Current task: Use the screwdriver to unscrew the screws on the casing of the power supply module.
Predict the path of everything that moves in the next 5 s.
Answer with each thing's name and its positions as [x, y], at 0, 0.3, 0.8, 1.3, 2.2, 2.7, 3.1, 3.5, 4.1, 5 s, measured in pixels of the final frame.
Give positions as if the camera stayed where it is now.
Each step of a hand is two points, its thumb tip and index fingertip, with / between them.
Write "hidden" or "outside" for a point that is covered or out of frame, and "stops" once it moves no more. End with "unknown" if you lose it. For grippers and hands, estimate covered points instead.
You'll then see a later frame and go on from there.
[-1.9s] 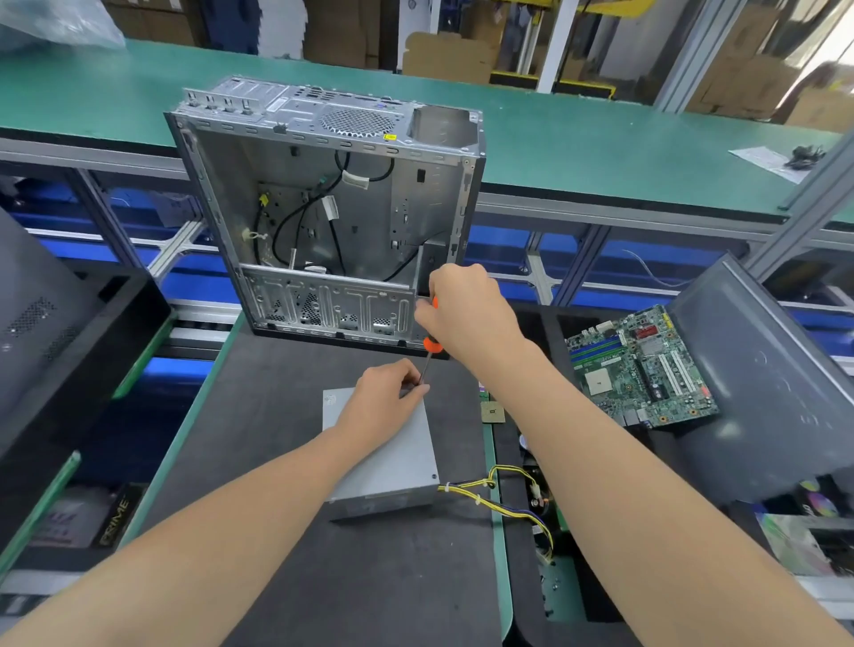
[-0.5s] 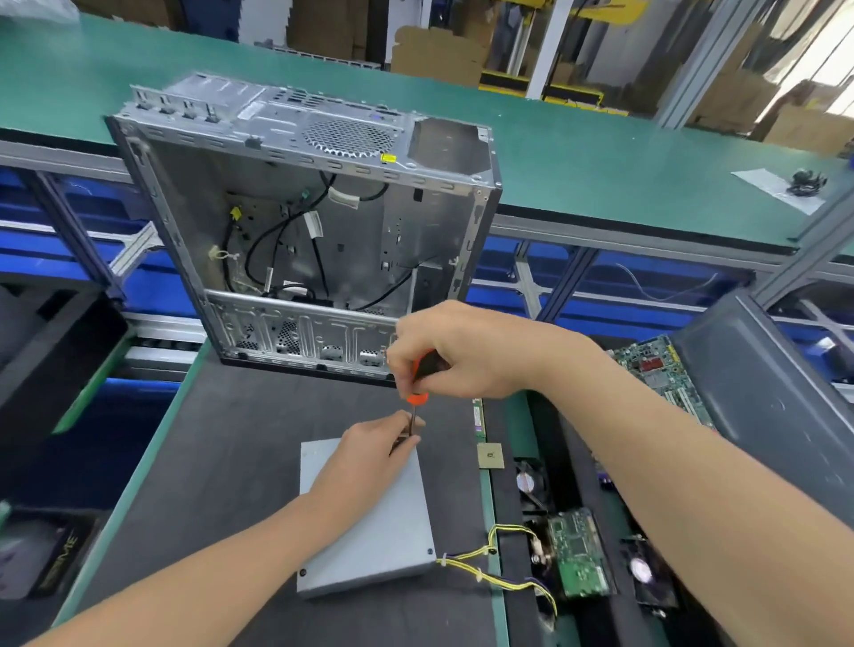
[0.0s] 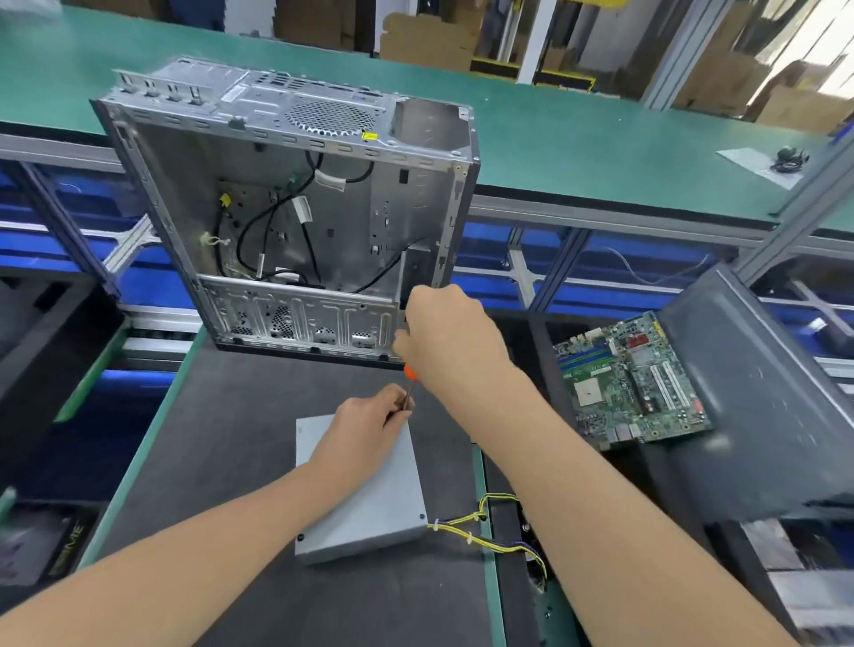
orange and black screwdriver: [411, 370] [403, 367] [411, 389] [406, 363] [403, 364] [440, 335] [421, 362] [397, 362] [404, 364] [406, 363]
left hand: [403, 409]/[403, 405] [403, 409]/[404, 405] [403, 409]/[403, 408] [403, 410]/[397, 411] [403, 410]/[397, 410] [392, 414]/[401, 430] [406, 410]/[400, 410] [401, 409]/[403, 425] [404, 411]/[403, 405] [406, 408]/[397, 406]
right hand: [416, 327]/[429, 331] [405, 362]/[398, 367] [402, 321]/[434, 337] [403, 355]/[400, 358] [358, 340]/[409, 348] [417, 290]/[422, 346] [395, 316]/[431, 340] [351, 326]/[378, 336] [359, 323]/[406, 339] [369, 312]/[418, 345]

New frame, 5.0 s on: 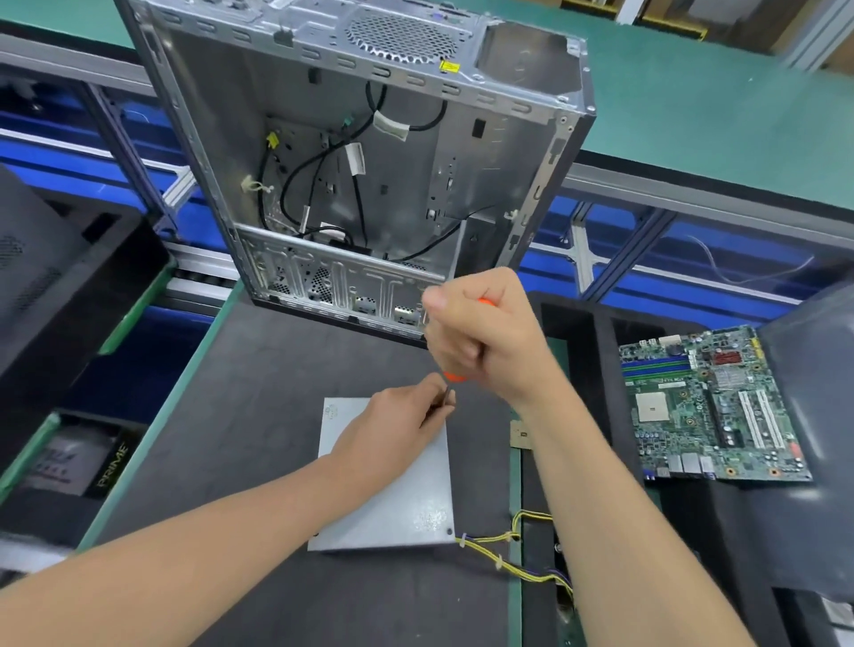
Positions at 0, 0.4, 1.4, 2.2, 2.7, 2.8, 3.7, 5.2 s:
orange and black screwdriver: [458, 370] [460, 353] [459, 356] [470, 358] [469, 361] [467, 362] [463, 360] [461, 352]
left hand: [446, 404]/[436, 401] [443, 404]/[443, 414] [436, 406]/[430, 421] [419, 412]/[437, 405] [439, 407]/[434, 406] [437, 407]/[434, 405] [437, 409]/[432, 408] [474, 376]/[481, 362]
right hand: [421, 300]/[476, 348] [448, 270]/[456, 311] [452, 259]/[455, 318] [475, 355]/[466, 332] [446, 324]/[478, 326] [459, 339]/[463, 334] [454, 349]/[465, 336] [471, 367]/[452, 351]

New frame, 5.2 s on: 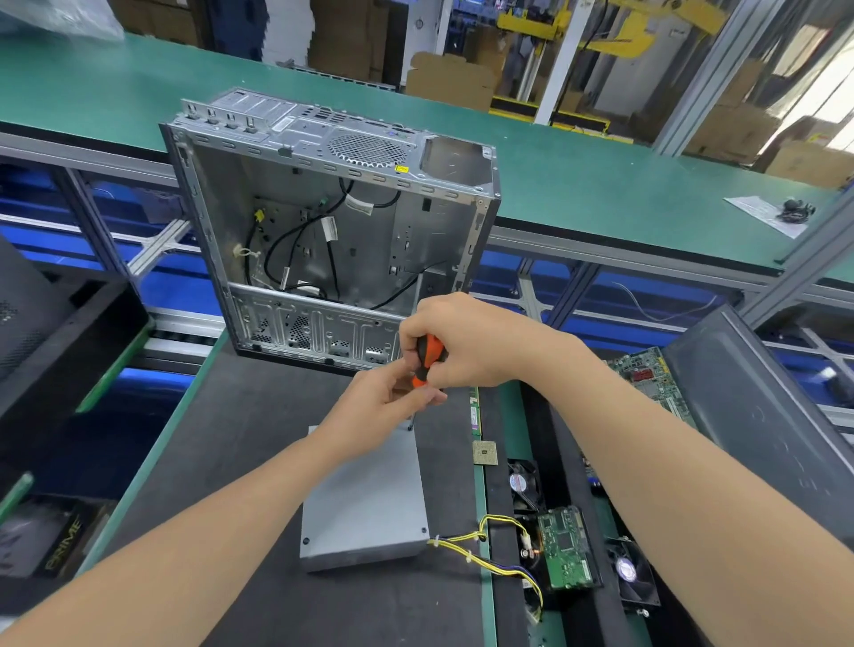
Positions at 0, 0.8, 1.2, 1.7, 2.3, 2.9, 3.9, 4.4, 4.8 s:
orange and black screwdriver: [423, 368] [419, 373] [420, 376] [421, 372] [429, 370] [412, 358] [321, 457] [324, 494] [324, 498]
left hand: [434, 387]/[439, 377] [434, 388]/[441, 383] [434, 385]/[442, 377] [433, 388]/[437, 383] [401, 432]/[411, 426] [317, 399]/[313, 396] [300, 505]/[286, 514] [299, 544]/[288, 562] [301, 542]/[291, 560]
right hand: [430, 377]/[416, 366] [427, 384]/[415, 377] [398, 337]/[435, 341] [428, 376]/[410, 366] [428, 372]/[423, 361] [410, 355]/[409, 346] [317, 438]/[324, 432] [321, 474]/[328, 468] [319, 475]/[324, 470]

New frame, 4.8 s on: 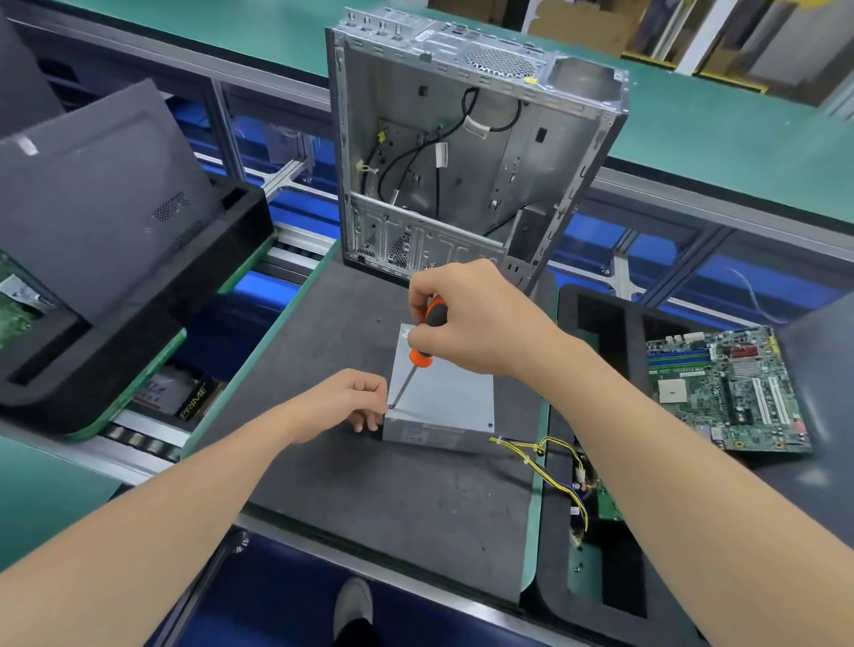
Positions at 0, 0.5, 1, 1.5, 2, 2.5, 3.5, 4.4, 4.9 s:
orange and black screwdriver: [423, 351] [418, 348] [399, 365] [398, 355] [397, 340] [395, 351] [390, 356] [390, 338] [392, 347]
grey power supply with yellow wires: [440, 391] [440, 391] [440, 391] [440, 391] [428, 386] [375, 366] stops
left hand: [388, 407]/[380, 415] [387, 405]/[382, 416] [384, 409]/[381, 406] [396, 410]/[386, 410] [392, 407]/[381, 402] stops
right hand: [421, 333]/[427, 328] [417, 330]/[421, 325] [377, 323]/[405, 322] [390, 347]/[397, 345] [431, 331]/[395, 354] [380, 296]/[417, 305] [390, 319]/[414, 319] [380, 327]/[395, 311] [363, 296]/[430, 306]

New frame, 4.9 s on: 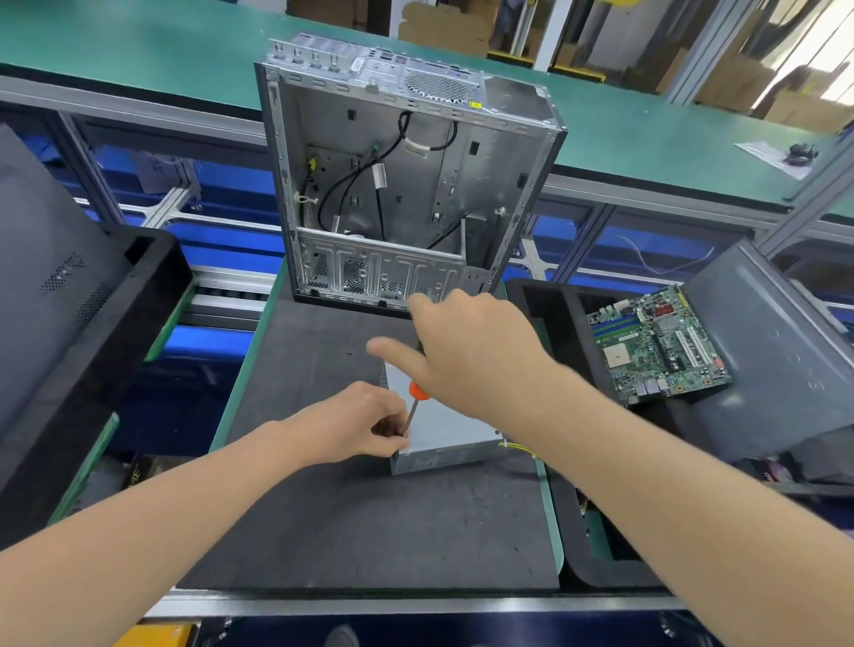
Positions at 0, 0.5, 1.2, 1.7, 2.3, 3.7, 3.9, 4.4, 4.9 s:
orange and black screwdriver: [419, 390] [418, 391] [415, 393] [427, 388] [425, 391] [408, 392] [425, 390] [412, 394] [425, 362]
left hand: [404, 442]/[389, 439] [402, 443]/[387, 441] [403, 442]/[388, 436] [406, 441]/[392, 438] [404, 441]/[389, 441] [402, 443]/[391, 437] [404, 443]/[388, 442] [400, 444]/[392, 437] [391, 411]/[387, 408]
right hand: [378, 345]/[445, 340] [455, 372]/[419, 395] [441, 383]/[413, 399] [406, 345]/[446, 348] [386, 348]/[454, 355] [401, 405]/[402, 388] [391, 344]/[453, 353] [427, 391]/[397, 386] [422, 350]/[422, 344]

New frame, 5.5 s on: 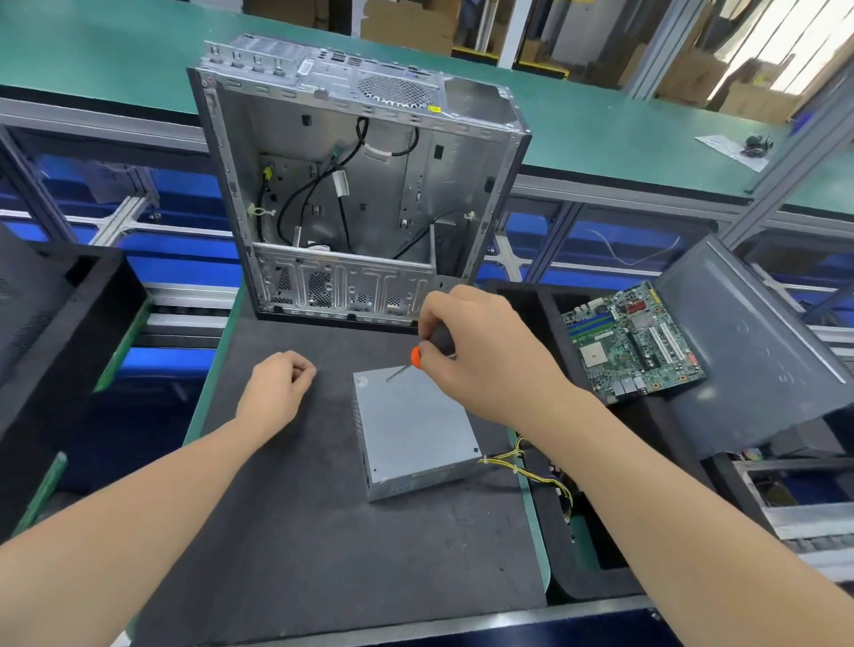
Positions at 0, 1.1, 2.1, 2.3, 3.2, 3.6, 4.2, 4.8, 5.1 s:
orange and black screwdriver: [424, 354] [537, 398] [521, 410] [518, 412] [523, 411] [516, 405] [512, 407] [527, 409] [517, 404]
left hand: [308, 372]/[309, 377] [465, 431]/[494, 440] [472, 443]/[498, 454] [482, 450]/[490, 458] [485, 449]/[480, 456] stops
right hand: [425, 342]/[428, 338] [533, 383]/[539, 382] [523, 396]/[511, 383] [492, 373]/[515, 373] [489, 354]/[523, 353] [518, 398]/[512, 391] [491, 355]/[509, 361] [491, 355]/[550, 365] [537, 394]/[509, 406]

